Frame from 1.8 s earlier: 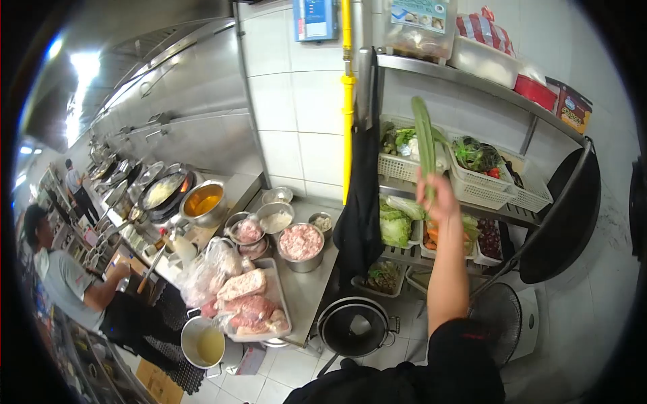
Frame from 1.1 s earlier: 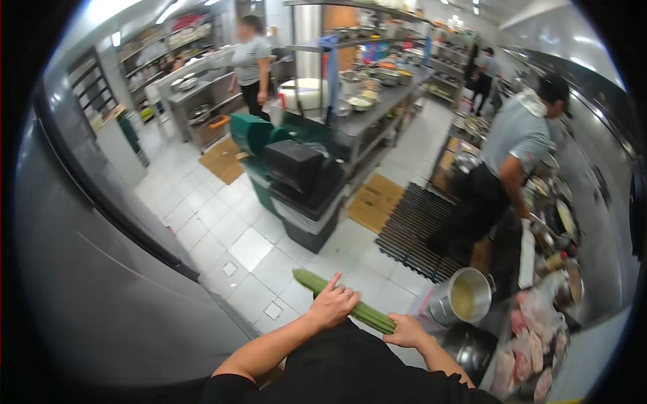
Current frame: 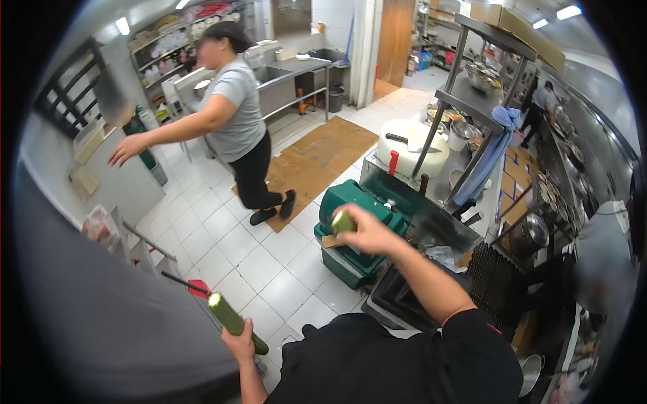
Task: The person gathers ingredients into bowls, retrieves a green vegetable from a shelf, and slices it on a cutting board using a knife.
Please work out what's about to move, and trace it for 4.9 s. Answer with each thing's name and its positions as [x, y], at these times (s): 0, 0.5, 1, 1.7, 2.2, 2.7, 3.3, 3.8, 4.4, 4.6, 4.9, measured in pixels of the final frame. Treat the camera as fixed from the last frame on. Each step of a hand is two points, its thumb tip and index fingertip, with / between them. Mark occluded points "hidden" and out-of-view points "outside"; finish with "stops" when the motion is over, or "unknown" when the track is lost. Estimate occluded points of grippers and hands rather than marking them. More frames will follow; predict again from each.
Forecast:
long green ridged gourd: [236, 323] [258, 195] [295, 108] [358, 102] [405, 126] [416, 143] [416, 141] [419, 136] [425, 143] stops
kitchen knife with dark handle: [407, 142] [407, 142] [407, 142] [407, 142] [423, 138] [420, 130] [417, 124] [415, 115] [418, 122] [407, 117] [404, 122]
green gourd stem end: [344, 222] [403, 142] hidden hidden hidden hidden hidden hidden hidden hidden hidden
left hand: [246, 320]/[240, 320] [267, 193]/[260, 188] [295, 113]/[300, 110] [347, 101]/[350, 99] [393, 112]/[403, 113] [407, 121]/[418, 123] [406, 116]/[416, 118] [408, 113]/[417, 112] [410, 110]/[421, 111] [404, 113]/[412, 114] [403, 114]/[411, 114]
right hand: [340, 237]/[337, 217] [393, 144]/[404, 137] [368, 142]/[374, 145] [378, 122]/[384, 127] [407, 125]/[417, 133] [410, 117]/[412, 123] [409, 111]/[409, 116] [406, 103]/[407, 106] [410, 109]/[410, 115] [400, 104]/[399, 108] [397, 111]/[397, 115]

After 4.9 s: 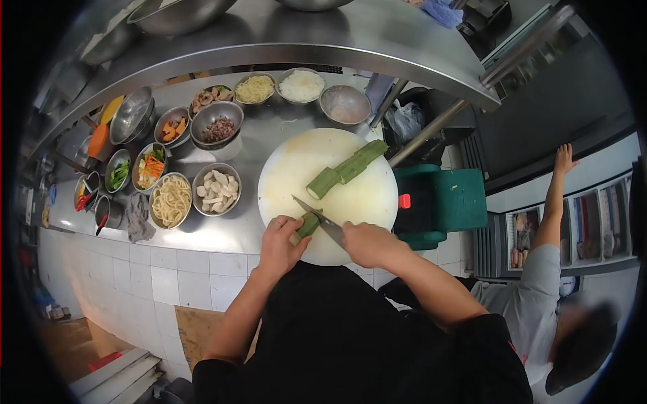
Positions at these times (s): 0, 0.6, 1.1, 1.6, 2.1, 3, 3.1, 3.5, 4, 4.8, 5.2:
kitchen knife with dark handle: [328, 225] [355, 236] [346, 239] [342, 232] [336, 237] [347, 232] [344, 231] [333, 235] [335, 235] [330, 234] [340, 234]
left hand: [306, 240]/[300, 222] [312, 241]/[308, 226] [312, 234]/[307, 224] [311, 236]/[310, 224] [309, 233]/[306, 223] [303, 231]/[305, 219] [302, 229]/[303, 218] [304, 227]/[301, 218] [302, 230]/[298, 221] [298, 229]/[295, 221] [293, 229]/[292, 221]
right hand: [356, 240]/[355, 236] [385, 258]/[392, 256] [390, 263]/[390, 258] [384, 258]/[385, 252] [366, 254]/[367, 250] [373, 250]/[375, 246] [378, 253]/[380, 247] [370, 261]/[371, 254] [378, 262]/[380, 254] [372, 259]/[373, 252] [364, 248]/[368, 244]

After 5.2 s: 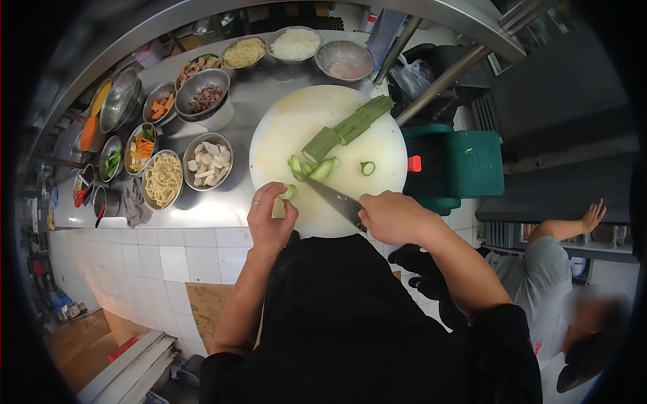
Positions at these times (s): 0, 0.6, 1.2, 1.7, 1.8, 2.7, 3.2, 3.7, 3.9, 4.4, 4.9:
kitchen knife with dark handle: [341, 203] [323, 204] [325, 202] [340, 205] [343, 202] [352, 212] [336, 211] [333, 217] [325, 220] [370, 216] [364, 221]
short green gourd piece: [288, 192] [285, 194] [294, 193] [303, 196] [303, 195] [294, 198] [298, 197] [297, 196] [297, 197] [291, 175] [221, 163]
left hand: [287, 199]/[284, 190] [287, 200]/[282, 189] [289, 206]/[289, 195] [302, 204]/[308, 194] [306, 202]/[308, 191] [293, 209]/[288, 201] [295, 208]/[290, 201] [293, 211]/[287, 205] [292, 215]/[285, 207] [299, 191]/[292, 178] [163, 165]/[156, 164]
right hand: [368, 219]/[372, 214] [358, 218]/[363, 215] [371, 232]/[373, 222] [388, 233]/[385, 224] [391, 230]/[388, 222] [387, 235]/[389, 228] [377, 235]/[375, 226] [372, 241]/[376, 235] [364, 243]/[368, 237] [402, 238]/[411, 236] [392, 245]/[402, 246]

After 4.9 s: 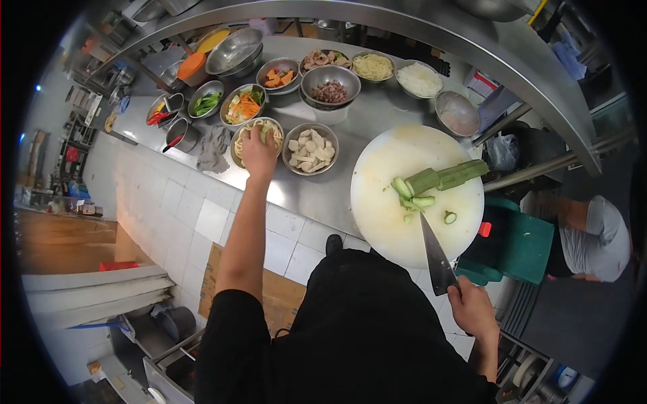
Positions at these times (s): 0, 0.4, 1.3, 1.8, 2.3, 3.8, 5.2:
kitchen knife with dark handle: [438, 261] [432, 261] [420, 269] [418, 240] [429, 237] [418, 240] [423, 239]
short green gourd piece: [331, 157] [288, 130] hidden hidden hidden hidden hidden
short green gourd piece: [423, 182] [423, 182] [423, 182] [423, 167] [394, 223] [389, 220] [387, 220]
left hand: [271, 132]/[264, 127] [292, 129]/[284, 124] [325, 105]/[320, 94] [424, 182]/[422, 151] [399, 232]/[400, 219] [392, 228]/[394, 217] [390, 228]/[392, 215]
right hand: [452, 289]/[458, 293] [448, 289]/[454, 292] [433, 296]/[438, 298] [435, 259]/[436, 267] [460, 279]/[465, 272] [442, 262]/[443, 259] [448, 274]/[448, 271]

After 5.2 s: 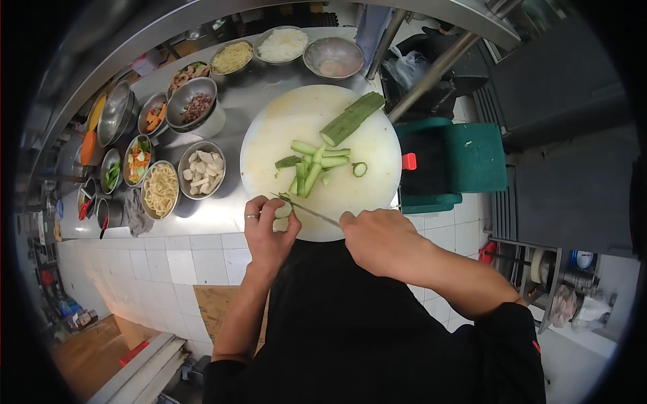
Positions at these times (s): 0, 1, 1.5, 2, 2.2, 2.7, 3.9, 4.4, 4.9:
kitchen knife with dark handle: [317, 215] [316, 218] [312, 220] [305, 213] [314, 208] [300, 212] [318, 223] [311, 227] [333, 225]
short green gourd piece: [283, 208] [283, 211] [274, 210] [273, 209] [268, 207] [268, 209] [276, 211] [272, 214] [283, 207]
left hand: [289, 214]/[281, 203] [287, 219]/[281, 208] [280, 218]/[272, 207] [278, 217]/[271, 207] [274, 217]/[268, 206] [271, 218]/[266, 208] [275, 220]/[267, 210] [273, 224]/[265, 216] [289, 215]/[273, 194]
right hand: [365, 240]/[365, 236] [361, 244]/[361, 240] [363, 247]/[366, 240] [349, 233]/[351, 229] [357, 231]/[356, 228] [350, 230]/[349, 224] [359, 244]/[357, 236] [358, 252]/[358, 245] [370, 247]/[380, 243]

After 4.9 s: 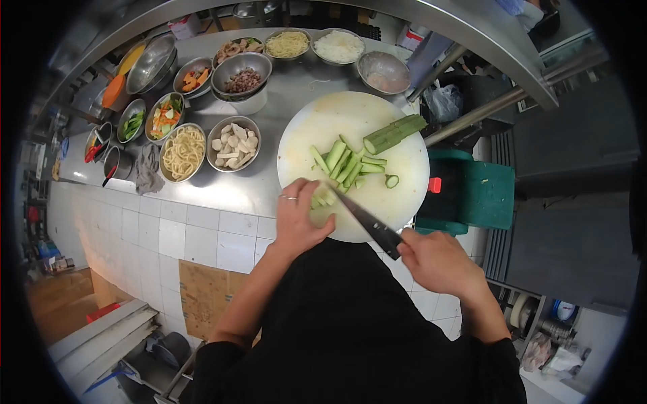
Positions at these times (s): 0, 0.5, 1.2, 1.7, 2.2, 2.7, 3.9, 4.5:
long green ridged gourd: [394, 134] [394, 134] [394, 134] [394, 134] [394, 134] [401, 129] [416, 125] [416, 125]
kitchen knife with dark handle: [371, 224] [389, 220] [371, 216] [373, 213] [373, 222] [327, 220] [367, 203] [355, 189]
left hand: [324, 207]/[316, 183] [324, 203]/[316, 177] [140, 105]/[155, 106] [328, 197]/[323, 172] [174, 108]/[154, 104] [388, 142]/[386, 108] [336, 200]/[329, 187] [327, 203]/[324, 186]
right hand: [402, 251]/[409, 249] [412, 247]/[418, 249] [392, 246]/[401, 253] [390, 248]/[397, 256] [389, 254]/[396, 262] [351, 236]/[358, 238] [414, 240]/[413, 232] [398, 224]/[397, 217]

